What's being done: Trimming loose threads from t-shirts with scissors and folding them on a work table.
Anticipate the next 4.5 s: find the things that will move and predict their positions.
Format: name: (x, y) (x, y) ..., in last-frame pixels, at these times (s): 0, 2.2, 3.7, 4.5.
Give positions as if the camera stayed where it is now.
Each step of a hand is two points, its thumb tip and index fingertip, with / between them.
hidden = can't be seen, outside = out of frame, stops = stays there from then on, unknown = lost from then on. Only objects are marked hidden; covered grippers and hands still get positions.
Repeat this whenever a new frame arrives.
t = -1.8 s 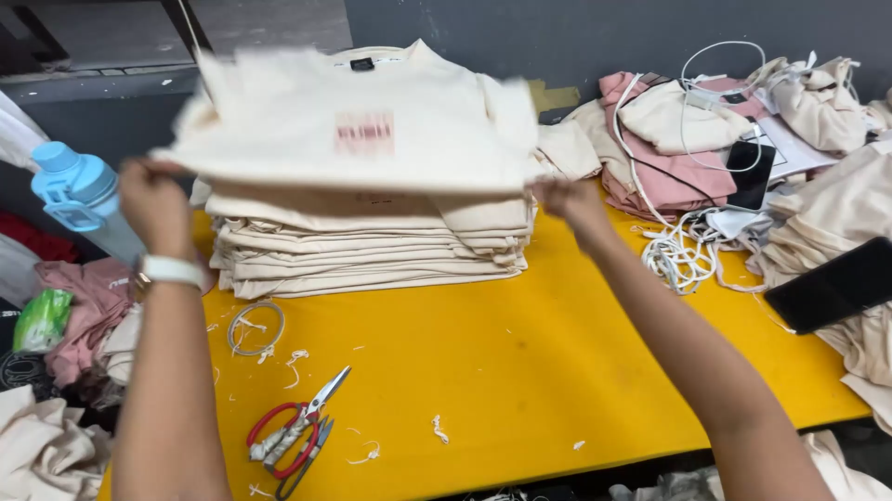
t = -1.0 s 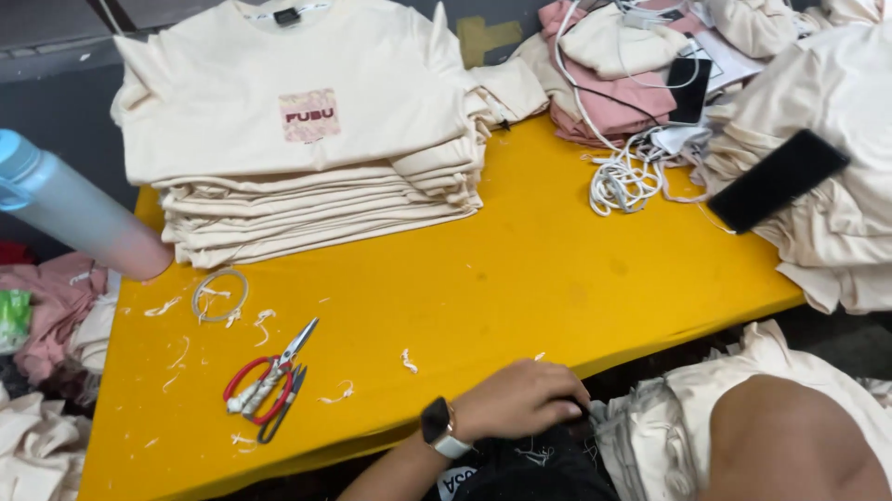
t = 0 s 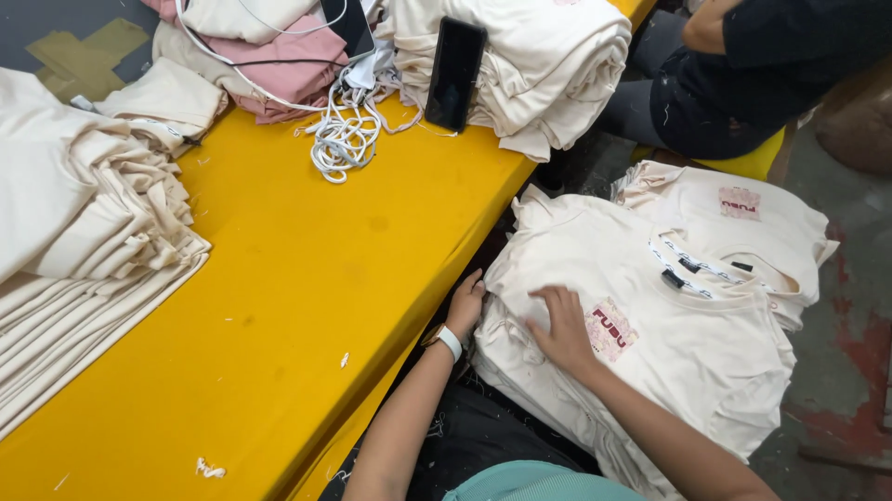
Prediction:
cream FUBU t-shirt: (641, 320) outside (118, 460) (94, 465)
right hand: (524, 321)/(529, 295) (348, 160)/(323, 167) (183, 390)/(133, 329) (179, 391)/(132, 325)

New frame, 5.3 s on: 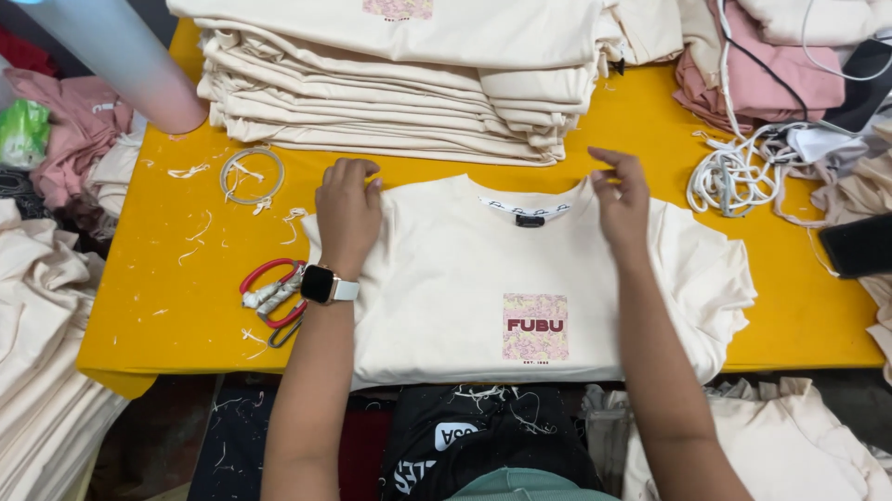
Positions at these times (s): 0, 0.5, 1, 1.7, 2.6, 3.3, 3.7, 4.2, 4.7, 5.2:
cream FUBU t-shirt: (527, 285) (532, 299) (531, 303) (535, 304) (528, 297) stops
black thread snips: (286, 330) (286, 330) (286, 330) (286, 330) (286, 330) hidden hidden hidden (563, 293) (598, 312)
left hand: (379, 179)/(381, 170) (444, 275)/(452, 260) (443, 354)/(448, 327) (455, 304)/(457, 291) (447, 286)/(445, 266) (297, 320)/(295, 315) (304, 309)/(298, 300) (316, 313)/(310, 307) (556, 301)/(551, 276) (594, 320)/(591, 299)
right hand: (590, 175)/(589, 153) (638, 285)/(637, 280) (676, 356)/(685, 342) (643, 290)/(657, 287) (624, 286)/(628, 283) (603, 320)/(602, 318) (632, 303)/(634, 314) (614, 332)/(611, 312) (605, 326)/(604, 308) (631, 307)/(620, 310)

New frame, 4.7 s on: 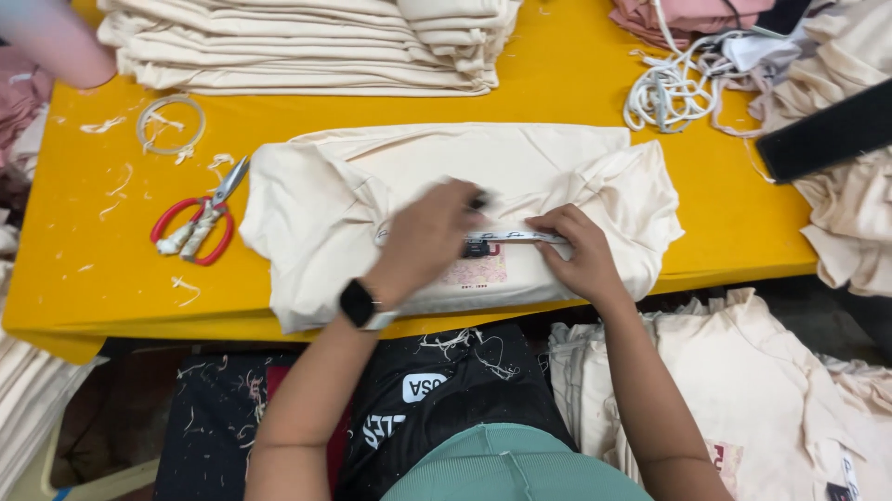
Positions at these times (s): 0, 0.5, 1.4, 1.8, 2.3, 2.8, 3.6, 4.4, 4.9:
black thread snips: (477, 202) (526, 228) (535, 227) (532, 221) (525, 211) (524, 222) (525, 225) (371, 234) (359, 233)
left hand: (473, 211)/(469, 189) (524, 237)/(522, 219) (518, 235)/(529, 217) (522, 237)/(527, 217) (524, 231)/(521, 214) (512, 236)/(518, 222) (523, 234)/(519, 221) (400, 254)/(377, 228) (383, 242)/(371, 229)
right hand: (536, 243)/(533, 224) (559, 221)/(550, 225) (573, 236)/(569, 237) (570, 237)/(567, 239) (542, 240)/(543, 219) (534, 238)/(540, 233) (536, 240)/(538, 235) (549, 227)/(549, 216) (572, 217)/(572, 208)

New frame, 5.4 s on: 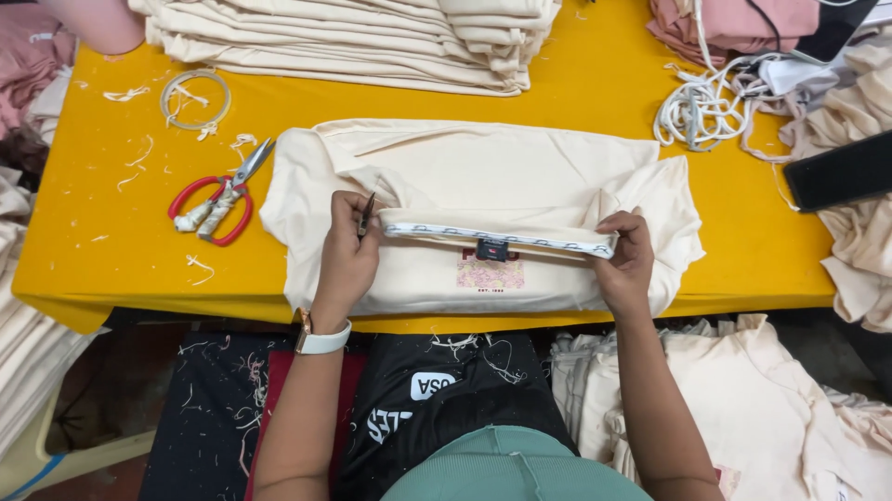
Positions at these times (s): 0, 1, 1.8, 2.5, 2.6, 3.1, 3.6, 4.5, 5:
cream FUBU t-shirt: (485, 223) (467, 224) (479, 224) (483, 220) (483, 221) (508, 236) (481, 286) (474, 222) (484, 216)
black thread snips: (365, 216) (482, 177) (532, 138) (187, 180) (199, 174) (180, 201) stops
left hand: (372, 219)/(366, 205) (476, 173)/(485, 162) (522, 130)/(529, 131) (209, 185)/(174, 173) (240, 184)/(205, 164) (365, 200)/(370, 169) (223, 228)/(214, 194) (556, 108)/(530, 97) (548, 123)/(538, 66)
right hand: (584, 246)/(608, 232) (576, 227)/(576, 220) (565, 240)/(539, 225) (590, 218)/(537, 213) (579, 225)/(544, 215) (724, 224)/(707, 205) (665, 420)/(676, 414) (682, 193)/(700, 204) (703, 179)/(703, 172)

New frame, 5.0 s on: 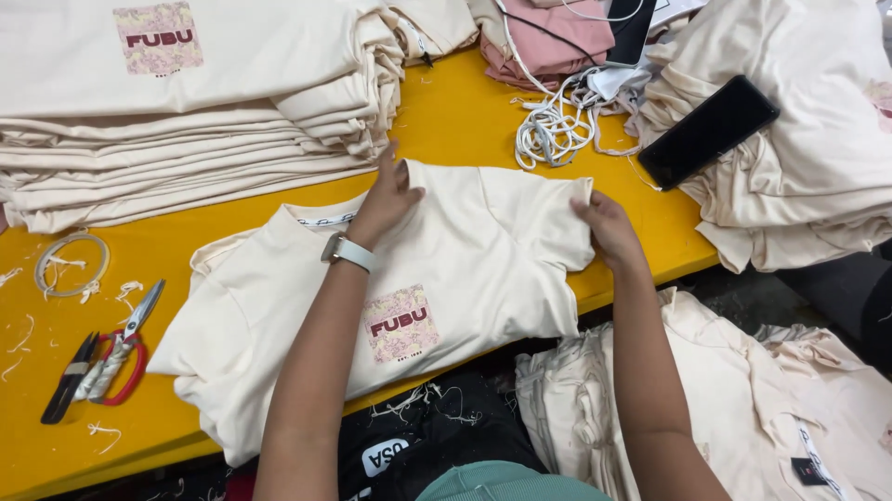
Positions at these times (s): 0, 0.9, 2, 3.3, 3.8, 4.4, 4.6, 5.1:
cream FUBU t-shirt: (390, 292) (378, 299) (360, 309) (359, 313) (347, 323) (355, 321) (354, 322) (336, 321)
left hand: (419, 192)/(393, 146) (420, 280)/(432, 264) (363, 371)/(377, 354) (376, 354)/(381, 356) (325, 329)/(338, 285) (350, 328)/(357, 278) (356, 332)/(353, 277) (306, 407)/(327, 367)
right hand: (570, 200)/(572, 192) (532, 191)/(526, 170) (397, 355)/(400, 343) (531, 324)/(496, 309) (546, 298)/(528, 287) (568, 292)/(550, 280) (566, 289)/(537, 273) (558, 256)/(523, 277)

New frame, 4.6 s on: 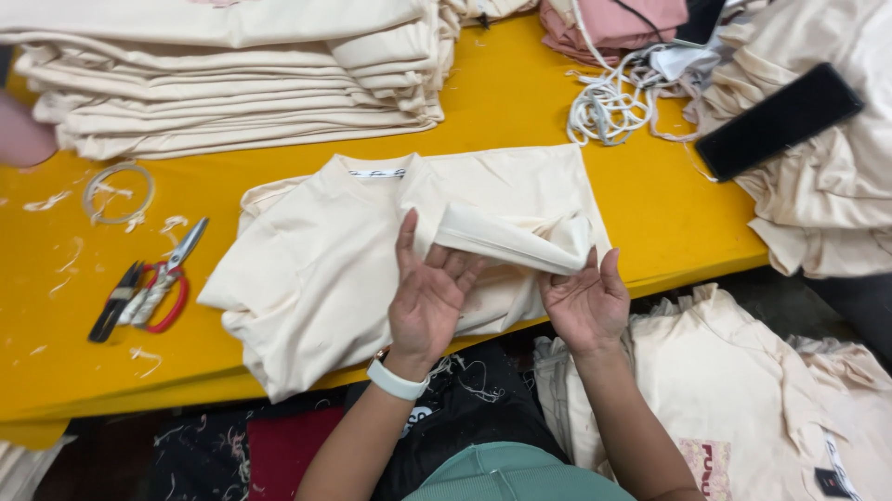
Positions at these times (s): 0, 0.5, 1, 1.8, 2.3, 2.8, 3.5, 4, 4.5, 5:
cream FUBU t-shirt: (404, 262) (396, 251) (394, 247) (397, 246) (385, 257) stops
black thread snips: (117, 301) (117, 301) (109, 286) (66, 304) stops
red-handled scissors: (164, 283) (164, 283) (164, 283) (146, 258) (370, 306) (438, 298) (457, 301) stops
left hand: (413, 265)/(411, 214) (364, 328)/(385, 294) (99, 308)/(85, 289) (146, 287)/(133, 273) (402, 328)/(391, 299) (455, 329)/(440, 304) (447, 350)/(447, 315) stops
right hand: (616, 255)/(589, 236) (632, 207)/(587, 228) (508, 265)/(520, 173) (472, 276)/(490, 226) (477, 271)/(481, 218) (482, 276)/(506, 220) (491, 285)/(517, 229) (488, 285)/(514, 229) (487, 287)/(515, 228) (481, 296)/(509, 237)

